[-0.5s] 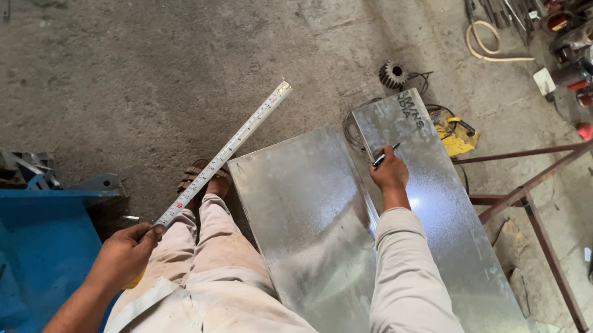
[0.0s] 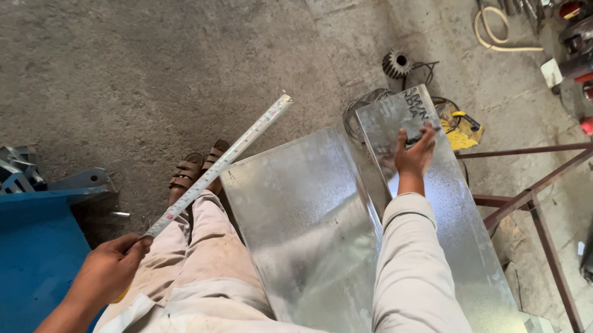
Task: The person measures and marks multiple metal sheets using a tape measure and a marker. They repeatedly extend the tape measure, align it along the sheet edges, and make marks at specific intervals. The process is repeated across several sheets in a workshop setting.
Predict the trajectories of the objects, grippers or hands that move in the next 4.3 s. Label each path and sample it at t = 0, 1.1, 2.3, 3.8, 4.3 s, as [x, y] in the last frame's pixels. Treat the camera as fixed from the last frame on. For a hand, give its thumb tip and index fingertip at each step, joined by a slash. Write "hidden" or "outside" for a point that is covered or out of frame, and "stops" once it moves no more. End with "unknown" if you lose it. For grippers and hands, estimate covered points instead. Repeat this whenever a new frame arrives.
yellow tape measure: [196, 190] [186, 183] [160, 194] [159, 187] [211, 175]
black marker pen: [416, 140] [378, 158] [291, 251] [233, 235] [302, 233]
galvanized metal sheet with printed lettering: [443, 213] [435, 219] [356, 241] [339, 234] [338, 214]
left hand: [144, 242]/[147, 243] [140, 238]/[139, 241] [128, 257]/[132, 261] [125, 239]/[127, 242] [176, 194]/[165, 190]
right hand: [396, 130]/[420, 128] [367, 165]/[374, 148] [294, 261]/[285, 256] [228, 244]/[227, 241] [310, 244]/[299, 229]

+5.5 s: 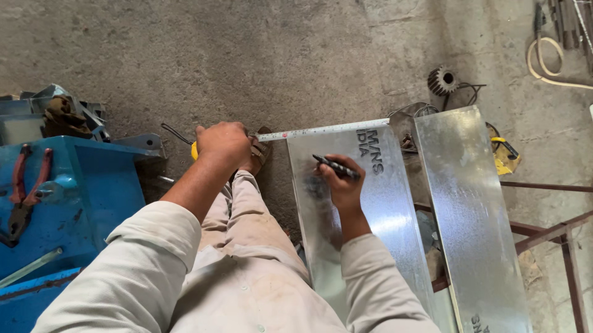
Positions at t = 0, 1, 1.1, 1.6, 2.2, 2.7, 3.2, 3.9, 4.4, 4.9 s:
yellow tape measure: [285, 135] [281, 128] [280, 127] [281, 127] [283, 127] [284, 128] [287, 128] [291, 117] [243, 154] [220, 139]
black marker pen: [336, 166] [322, 136] [323, 136] [320, 135] [321, 137] [327, 142] [322, 137] [321, 198] [334, 196] [322, 191]
left hand: [249, 140]/[240, 139] [254, 134]/[244, 135] [254, 134]/[244, 134] [255, 134]/[244, 134] [255, 134]/[244, 134] [253, 135]/[247, 135] [257, 134]/[243, 138] [240, 151]/[235, 151] [202, 196]/[194, 209] [232, 196]/[219, 205]
right hand: [324, 166]/[327, 158] [311, 134]/[312, 130] [310, 134]/[311, 129] [308, 134]/[309, 130] [309, 135]/[309, 132] [312, 139]/[312, 137] [308, 135]/[309, 133] [304, 206]/[316, 192] [326, 208]/[331, 191] [314, 201]/[321, 184]

